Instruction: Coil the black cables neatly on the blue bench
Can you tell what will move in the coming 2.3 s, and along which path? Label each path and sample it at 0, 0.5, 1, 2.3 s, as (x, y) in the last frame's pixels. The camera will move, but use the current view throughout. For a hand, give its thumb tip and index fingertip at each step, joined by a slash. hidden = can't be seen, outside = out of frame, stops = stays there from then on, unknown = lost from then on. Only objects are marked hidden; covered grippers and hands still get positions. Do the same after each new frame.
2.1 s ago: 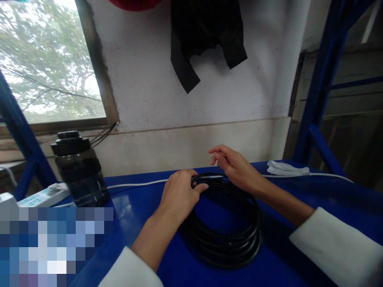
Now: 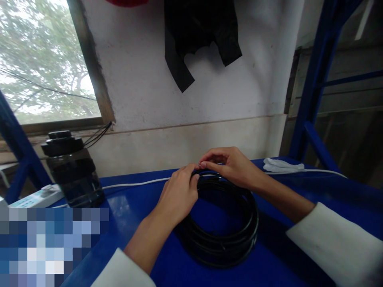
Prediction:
right hand: (201, 165)/(199, 166) (201, 167)/(199, 169) (200, 169)/(197, 171) (203, 173)/(194, 175)

